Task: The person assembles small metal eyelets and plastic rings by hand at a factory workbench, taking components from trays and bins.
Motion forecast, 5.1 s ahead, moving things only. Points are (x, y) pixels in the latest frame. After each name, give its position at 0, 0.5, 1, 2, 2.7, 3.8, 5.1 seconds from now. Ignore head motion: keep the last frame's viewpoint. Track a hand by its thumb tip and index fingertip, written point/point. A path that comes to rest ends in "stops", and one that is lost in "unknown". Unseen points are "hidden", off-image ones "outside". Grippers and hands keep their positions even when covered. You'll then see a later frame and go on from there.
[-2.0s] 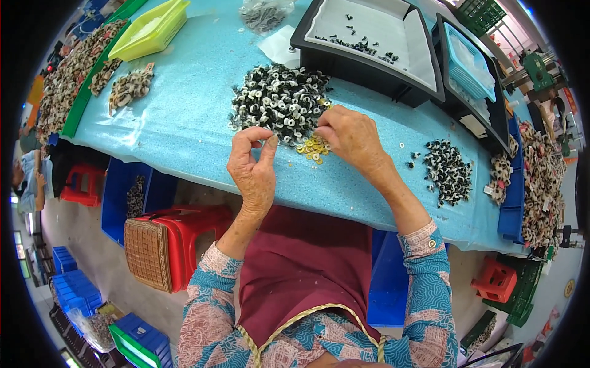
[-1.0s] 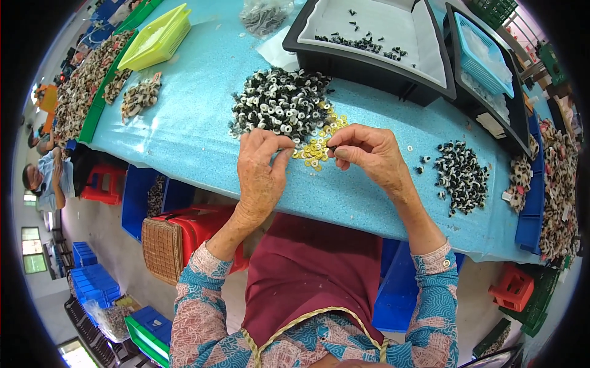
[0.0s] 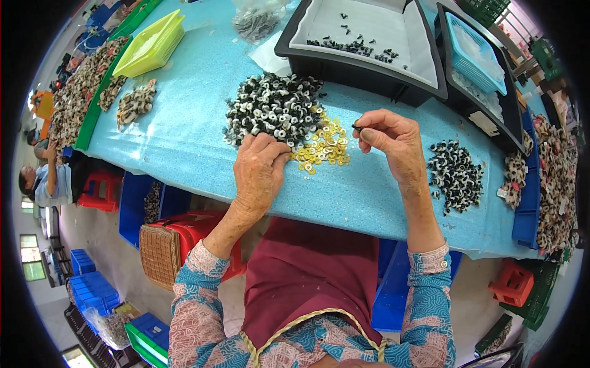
black plastic eye stud: (356, 127) (324, 162) (323, 164) (327, 165) (326, 163) (318, 173) hidden
small yellow ring: hidden (310, 153) (318, 160) (326, 162) (325, 162) (314, 173) hidden
left hand: (285, 155)/(286, 149) (305, 152)/(308, 149) (312, 160)/(317, 159) (327, 179)/(318, 161) (259, 164)/(258, 157) (308, 172)/(306, 166) (296, 164)/(288, 157)
right hand: (360, 134)/(357, 126) (332, 164)/(326, 156) (330, 171)/(326, 161) (333, 170)/(329, 162) (333, 166)/(330, 160) (325, 176)/(317, 162) (340, 176)/(339, 174)

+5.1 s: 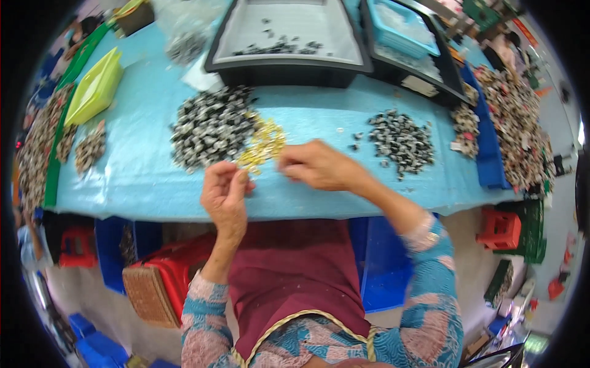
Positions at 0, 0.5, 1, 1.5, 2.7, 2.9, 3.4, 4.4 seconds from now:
left hand: (241, 170)/(233, 166) (235, 171)/(231, 169) (232, 181)/(225, 180) (221, 185)/(216, 185) (208, 167)/(207, 162) (212, 170)/(209, 167) (209, 173)/(206, 171) (247, 135)/(250, 133)
right hand: (286, 171)/(284, 170) (327, 117)/(327, 114) (334, 134)/(337, 131) (346, 125)/(340, 121) (277, 127)/(270, 123) (278, 106)/(272, 102) (267, 135)/(254, 128) (289, 123)/(282, 115)

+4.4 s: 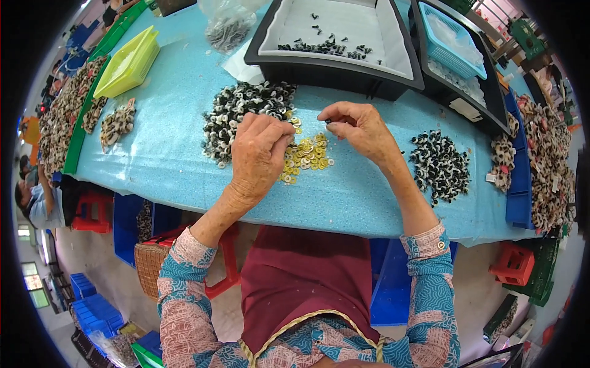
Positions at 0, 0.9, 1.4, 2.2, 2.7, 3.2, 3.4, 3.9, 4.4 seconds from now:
black plastic eye stud: (328, 121) (347, 106) (348, 105) (322, 120) (329, 119) (339, 106) (342, 107) (338, 111) (328, 122)
left hand: (286, 135)/(289, 133) (307, 131)/(309, 130) (324, 118)/(327, 108) (290, 138)/(287, 133) (296, 132)/(295, 129) (298, 124)/(301, 118) (310, 137)/(315, 132) (323, 123)/(324, 123) (322, 118)/(324, 117)
right hand: (331, 128)/(324, 118) (348, 113)/(348, 102) (348, 109)/(347, 99) (326, 130)/(323, 117) (329, 127)/(330, 119) (343, 111)/(341, 102) (344, 116)/(342, 106) (342, 112)/(336, 106) (335, 125)/(330, 120)

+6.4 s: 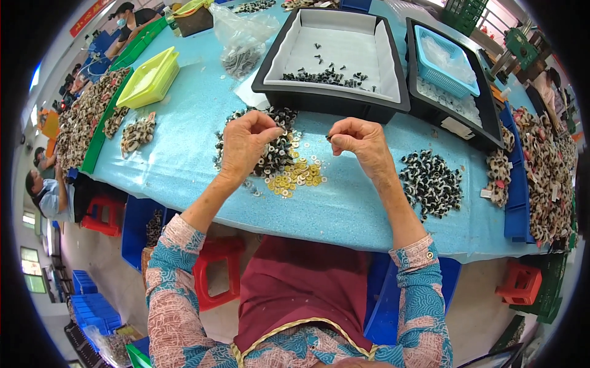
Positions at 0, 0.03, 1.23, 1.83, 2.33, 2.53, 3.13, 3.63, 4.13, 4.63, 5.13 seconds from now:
black plastic eye stud: (329, 137) (328, 136) (320, 145) hidden hidden hidden hidden hidden hidden hidden hidden
black plastic eye stud: hidden hidden hidden hidden hidden hidden hidden hidden hidden (307, 135) (299, 161)
left hand: (279, 132)/(273, 132) (277, 134)/(272, 132) (315, 139)/(314, 137) (290, 201)/(282, 186) (294, 208)/(287, 198) (297, 214)/(292, 209) (291, 221)/(287, 218) (254, 196)/(252, 192) (278, 191)/(278, 187) (281, 188)/(278, 186) (284, 163)/(289, 162)
right hand: (331, 139)/(331, 136) (332, 139)/(332, 135) (323, 152)/(320, 137) (315, 148)/(317, 145) (407, 165)/(411, 158) (355, 162)/(357, 159) (294, 140)/(293, 136) (296, 141)/(285, 134) (290, 144)/(289, 141) (309, 136)/(302, 133) (304, 161)/(301, 158)

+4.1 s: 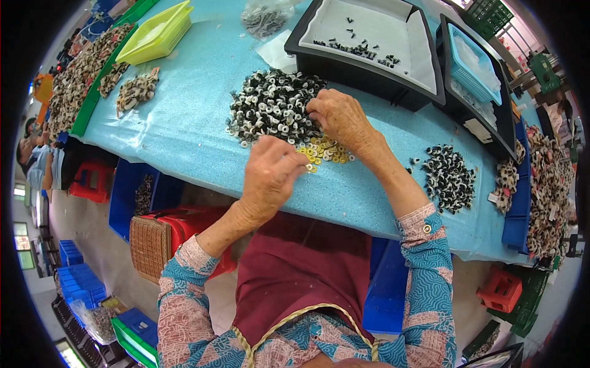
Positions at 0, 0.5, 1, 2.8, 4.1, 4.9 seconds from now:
black plastic eye stud: hidden (336, 108) (330, 134) (346, 119) (343, 123) (317, 148)
small yellow ring: hidden hidden (319, 135) (345, 120) (342, 123) (315, 147)
left hand: (299, 164)/(301, 159) (304, 161)/(301, 158) (313, 134)/(316, 134) (304, 119)/(308, 112) (285, 147)/(291, 139) (313, 154)/(307, 149)
right hand: (314, 115)/(312, 111) (339, 110)/(330, 105) (336, 136)/(332, 131) (351, 121)/(351, 118) (345, 125)/(345, 122) (327, 153)/(323, 146)

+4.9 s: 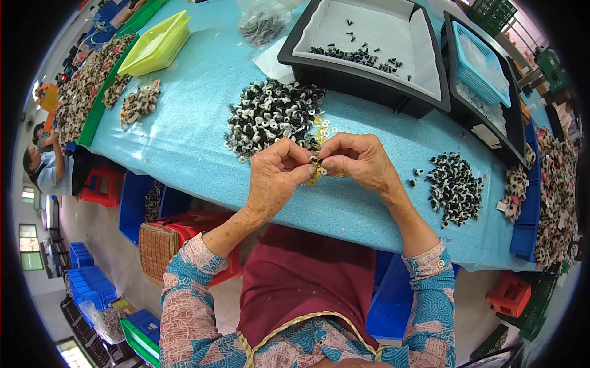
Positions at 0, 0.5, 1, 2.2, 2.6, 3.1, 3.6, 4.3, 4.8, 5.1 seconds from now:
left hand: (311, 167)/(306, 162) (313, 161)/(306, 147) (290, 172)/(282, 160) (302, 175)/(294, 166) (303, 176)/(294, 165) (303, 176)/(293, 165) (303, 176)/(294, 166) (300, 174)/(290, 165) (298, 174)/(288, 165) (279, 163)/(277, 161)
right hand: (325, 166)/(321, 159) (327, 164)/(318, 155) (314, 155)/(310, 157) (346, 99)/(337, 89) (346, 106)/(333, 95) (346, 111)/(334, 101) (345, 109)/(333, 103) (335, 128)/(319, 129) (314, 142)/(311, 132) (327, 136)/(316, 129)

